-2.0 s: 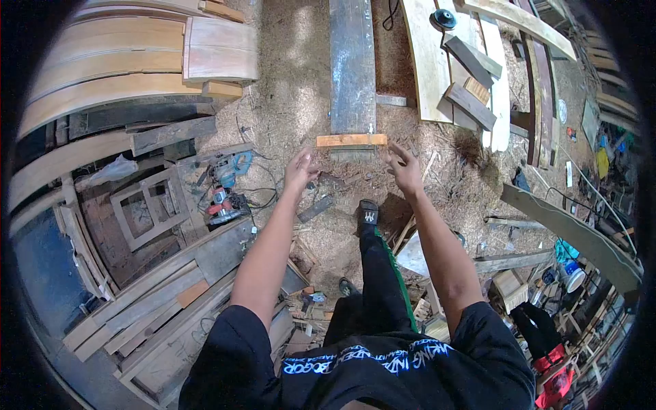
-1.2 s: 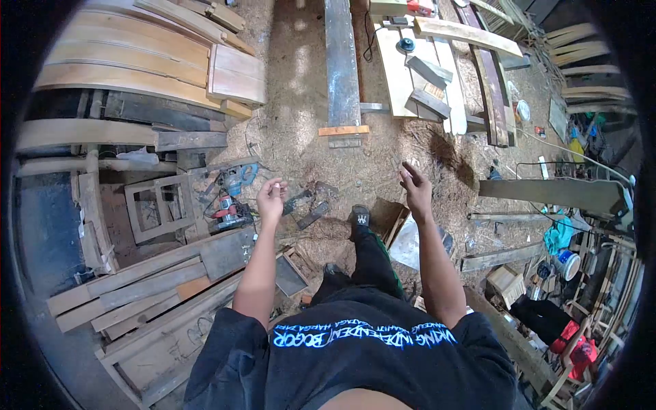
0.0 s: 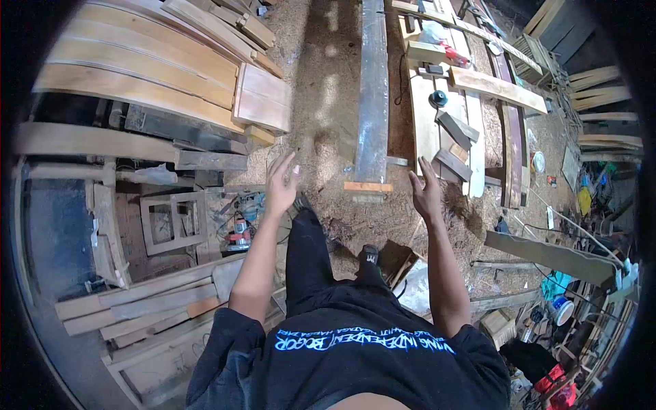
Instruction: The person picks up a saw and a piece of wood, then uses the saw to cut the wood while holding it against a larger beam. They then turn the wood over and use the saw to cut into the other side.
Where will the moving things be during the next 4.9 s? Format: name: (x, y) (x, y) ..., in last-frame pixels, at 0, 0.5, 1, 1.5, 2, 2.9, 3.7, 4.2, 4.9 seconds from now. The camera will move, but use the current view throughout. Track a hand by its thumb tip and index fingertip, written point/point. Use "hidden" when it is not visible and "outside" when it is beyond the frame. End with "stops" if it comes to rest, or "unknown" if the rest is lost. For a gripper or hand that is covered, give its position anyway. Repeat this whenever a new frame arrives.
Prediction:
left hand: (296, 166)/(292, 151) (256, 66)/(255, 64) (279, 7)/(280, 1) outside outside outside outside outside outside
right hand: (411, 172)/(420, 155) (350, 69)/(354, 69) (358, 15)/(369, 13) outside outside outside outside outside/(470, 3) (466, 9)/(473, 12)

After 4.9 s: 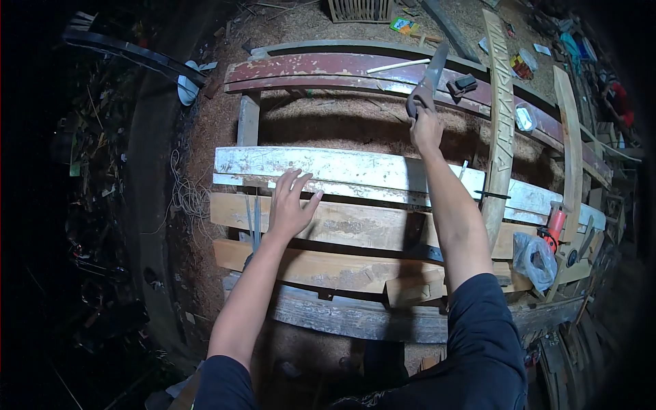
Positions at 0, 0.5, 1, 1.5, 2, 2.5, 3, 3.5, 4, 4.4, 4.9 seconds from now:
hand saw with brown handle: (429, 80) (451, 191) (472, 362) outside (542, 408) (568, 388) (589, 373) (603, 351) (617, 322) (623, 298) (617, 293)
left hand: (317, 191)/(310, 172) (306, 270)/(296, 249) (320, 369)/(311, 355) outside/(387, 407) (523, 389)/(525, 386) (570, 359)/(572, 354) (595, 334)/(596, 330) (602, 332)/(602, 330) (602, 327)/(602, 325) (602, 326)/(602, 325) (596, 339)/(594, 341)
right hand: (413, 119)/(418, 103) (422, 252)/(434, 235) (458, 389)/(447, 381) outside outside (555, 402)/(548, 403) (577, 387)/(573, 388) (597, 362)/(593, 365) unknown

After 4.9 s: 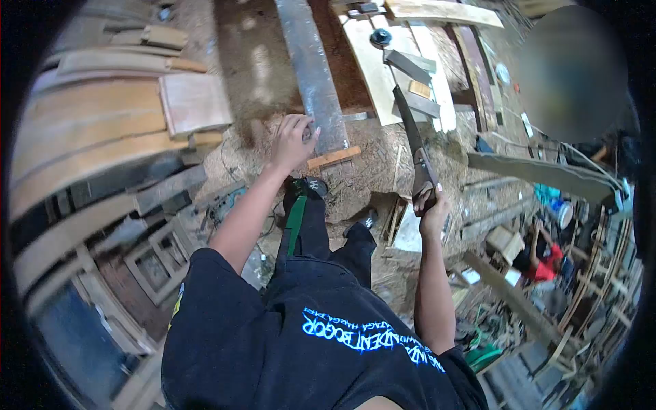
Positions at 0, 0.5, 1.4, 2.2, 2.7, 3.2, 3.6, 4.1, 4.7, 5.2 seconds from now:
hand saw with brown handle: (417, 150) (408, 182) (393, 150) (362, 125) (359, 132) (356, 132) (355, 133) (352, 132) (350, 130) (355, 136)
short orange-brown wood piece: (334, 157) (334, 157) (339, 155) (327, 126) (327, 125) (325, 125) (326, 126) stops
left hand: (317, 128)/(312, 117) (320, 194)/(313, 186) (337, 165)/(331, 156) (331, 129)/(324, 121) (330, 129)/(323, 123) (331, 128)/(323, 123) (330, 127)/(323, 124) (321, 116)/(319, 121) (317, 119)/(317, 122) (317, 119)/(317, 123)
right hand: (440, 183)/(427, 197) (433, 203)/(427, 219) (427, 172)/(419, 188) (397, 140)/(395, 153) (388, 152)/(386, 162) (385, 155)/(383, 162) (380, 156)/(380, 164) (378, 157)/(378, 167) (375, 152)/(379, 166) (378, 156)/(385, 168)

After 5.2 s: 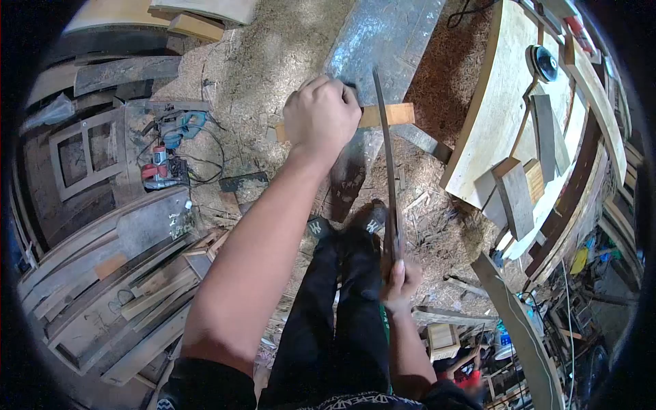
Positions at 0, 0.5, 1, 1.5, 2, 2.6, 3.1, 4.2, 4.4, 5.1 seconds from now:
hand saw with brown handle: (391, 174) (390, 182) (387, 144) (389, 147) (387, 147) (387, 145) (386, 126) (392, 193) (394, 181) (391, 181)
left hand: (343, 86)/(338, 95) (345, 90)/(341, 97) (346, 88)/(341, 95) (350, 86)/(342, 95) (331, 60)/(325, 91) (330, 60)/(323, 90) (332, 68)/(326, 97) (332, 64)/(327, 95) (326, 62)/(322, 92) (333, 64)/(324, 90)
right hand: (400, 258)/(392, 274) (403, 268)/(391, 286) (394, 227)/(386, 248) (399, 229)/(388, 255) (400, 229)/(387, 253) (397, 228)/(383, 252) (394, 216)/(386, 242) (394, 274)/(386, 287) (401, 262)/(390, 280) (398, 263)/(388, 279)

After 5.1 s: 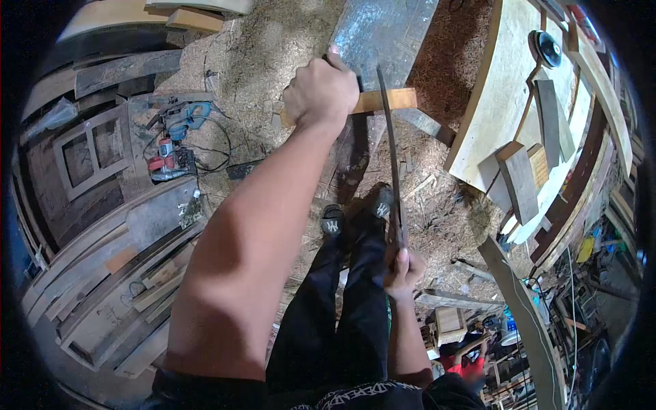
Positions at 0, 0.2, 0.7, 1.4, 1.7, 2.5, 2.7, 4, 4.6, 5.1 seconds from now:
hand saw with brown handle: (395, 164) (388, 117) (392, 153) (390, 117) (394, 171) (389, 133) (389, 126) (385, 121) (385, 178) (381, 175)
short orange-brown wood piece: (360, 102) (361, 103) (361, 102) (360, 104) (361, 104) (361, 104) (362, 103) (360, 116) stops
right hand: (403, 245)/(394, 261) (398, 202)/(391, 225) (397, 236)/(393, 253) (404, 189)/(395, 218) (400, 251)/(390, 264) (393, 209)/(388, 229) (406, 204)/(397, 229) (390, 197)/(369, 219) (383, 256)/(367, 264) (378, 249)/(365, 261)

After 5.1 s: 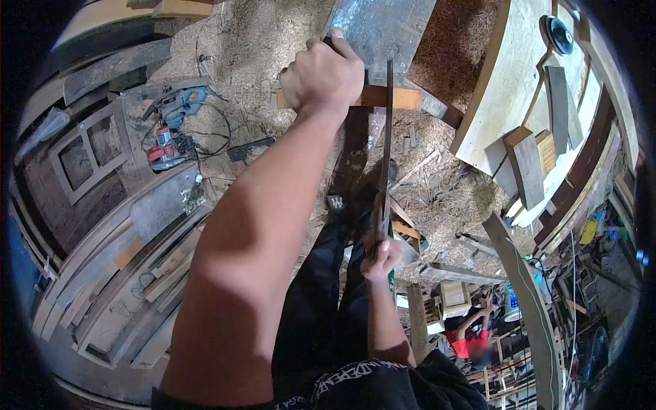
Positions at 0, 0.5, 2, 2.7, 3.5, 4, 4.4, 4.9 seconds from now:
hand saw with brown handle: (386, 159) (386, 159) (390, 118) (392, 126) (392, 164) (391, 153) (393, 168) (392, 153)
right hand: (385, 235)/(371, 245) (382, 238)/(371, 246) (397, 197)/(385, 216) (398, 206)/(392, 224) (395, 242)/(382, 244) (395, 231)/(386, 242) (395, 242)/(382, 247) (395, 235)/(383, 242)

